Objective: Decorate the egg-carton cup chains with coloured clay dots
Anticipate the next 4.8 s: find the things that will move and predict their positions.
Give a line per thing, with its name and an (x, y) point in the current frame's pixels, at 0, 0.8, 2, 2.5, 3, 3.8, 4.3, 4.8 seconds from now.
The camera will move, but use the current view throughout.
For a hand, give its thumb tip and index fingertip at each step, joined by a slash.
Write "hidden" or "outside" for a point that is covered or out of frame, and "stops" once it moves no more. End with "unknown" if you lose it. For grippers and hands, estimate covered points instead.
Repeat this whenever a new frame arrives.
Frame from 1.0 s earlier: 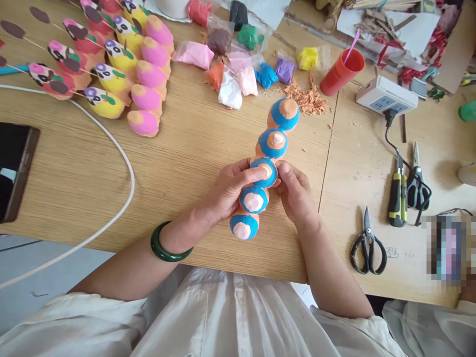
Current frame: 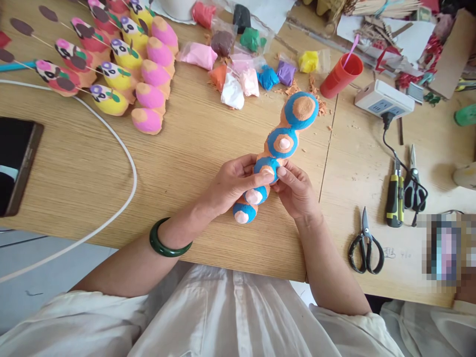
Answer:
left hand: (280, 172)/(266, 173) (277, 169)/(267, 175) (275, 172)/(262, 173) (266, 174)/(259, 173) (276, 170)/(263, 176) (274, 170)/(267, 177) (268, 150)/(262, 170) (271, 166)/(273, 154)
right hand: (276, 165)/(273, 172) (279, 168)/(275, 174) (269, 168)/(270, 172) (265, 170)/(267, 174) (276, 172)/(273, 175) (281, 173)/(275, 176) (273, 165)/(273, 171) (271, 164)/(272, 168)

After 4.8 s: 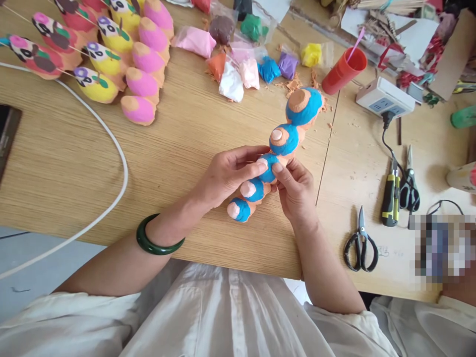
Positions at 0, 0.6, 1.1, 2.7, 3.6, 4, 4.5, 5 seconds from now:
blue and orange egg-carton cup chain: (269, 167) (266, 169) (271, 166) (270, 165) (269, 164) (269, 168) (272, 171) (273, 176)
right hand: (271, 160)/(272, 164) (267, 160)/(270, 165) (279, 155)/(276, 172) (279, 152)/(278, 170) (280, 154)/(275, 170) (283, 160)/(275, 171) (283, 163)/(278, 174) (287, 169)/(277, 177)

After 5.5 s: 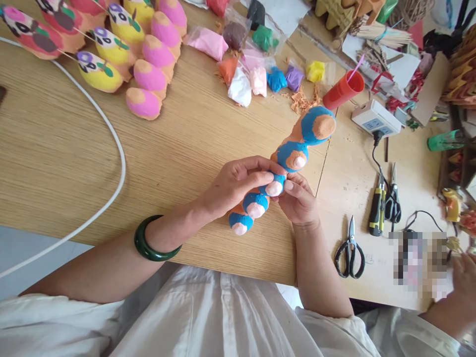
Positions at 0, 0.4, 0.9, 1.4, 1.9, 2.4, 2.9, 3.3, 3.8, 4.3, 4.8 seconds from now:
left hand: (279, 174)/(282, 175) (285, 183)/(280, 173) (286, 182)/(286, 171) (285, 183)/(282, 174) (279, 171)/(268, 171) (279, 169)/(279, 164) (282, 178)/(282, 165) (285, 181)/(284, 163) (283, 184)/(282, 162) (281, 185)/(280, 161) (273, 164)/(277, 161)
right hand: (284, 180)/(275, 181) (282, 176)/(275, 179) (287, 175)/(279, 180) (285, 180)/(276, 181) (281, 181)/(275, 182) (288, 174)/(278, 180) (291, 174)/(283, 181) (289, 171)/(281, 180) (287, 168)/(278, 173) (282, 166)/(276, 176) (282, 172)/(278, 177)

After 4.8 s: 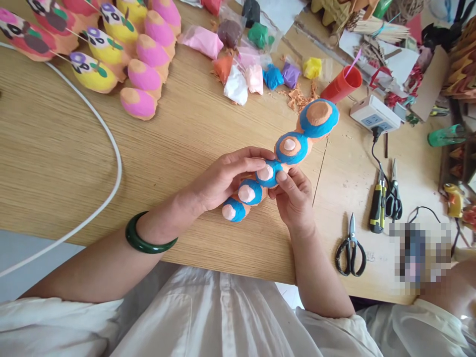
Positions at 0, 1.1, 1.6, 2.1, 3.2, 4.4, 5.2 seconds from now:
left hand: (269, 161)/(274, 159) (288, 173)/(269, 164) (276, 172)/(274, 161) (279, 176)/(270, 162) (273, 181)/(277, 160) (268, 167)/(276, 154) (278, 178)/(280, 148)
right hand: (278, 169)/(275, 175) (269, 167)/(267, 174) (274, 166)/(271, 173) (269, 167)/(268, 174) (278, 164)/(275, 175) (279, 164)/(273, 175) (289, 173)/(277, 178)

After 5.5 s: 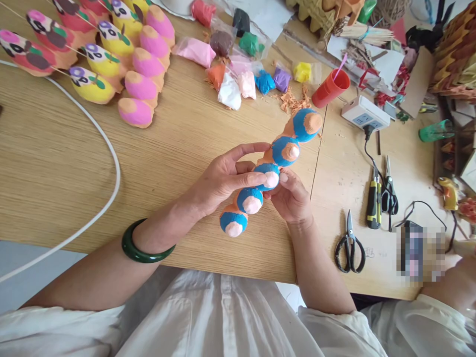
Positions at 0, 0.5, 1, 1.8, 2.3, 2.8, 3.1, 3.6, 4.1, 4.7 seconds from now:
left hand: (273, 176)/(271, 149) (271, 176)/(271, 148) (269, 177)/(268, 146) (268, 173)/(270, 146) (274, 173)/(269, 151) (266, 166)/(274, 156) (271, 174)/(277, 156) (280, 172)/(278, 161) unknown
right hand: (278, 172)/(271, 177) (276, 171)/(269, 176) (271, 172)/(266, 174) (270, 170)/(267, 173) (265, 169)/(263, 175) (267, 169)/(267, 173) (270, 167)/(269, 173) (269, 169)/(269, 173) (267, 172)/(268, 174) (261, 171)/(264, 175)

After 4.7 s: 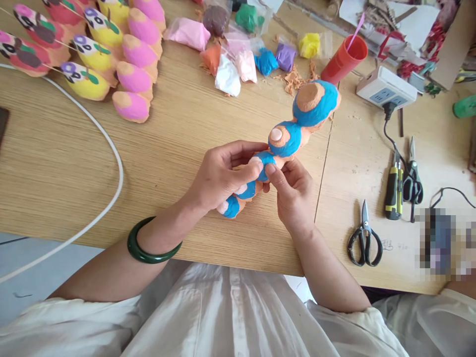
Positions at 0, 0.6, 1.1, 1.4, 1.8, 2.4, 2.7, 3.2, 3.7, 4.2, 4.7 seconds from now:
left hand: (276, 161)/(271, 150) (263, 161)/(270, 133) (281, 172)/(269, 137) (284, 181)/(276, 137) (267, 154)/(270, 133) (268, 157)/(270, 134) (266, 155)/(269, 132) (262, 153)/(269, 134) unknown
right hand: (264, 160)/(267, 165) (278, 157)/(275, 165) (280, 159)/(273, 163) (288, 160)/(276, 161) (289, 161)/(274, 161) (276, 164)/(273, 163) (275, 165)/(273, 161) (282, 158)/(271, 162) (283, 159)/(272, 156) (282, 158)/(272, 160) (275, 162)/(272, 160)

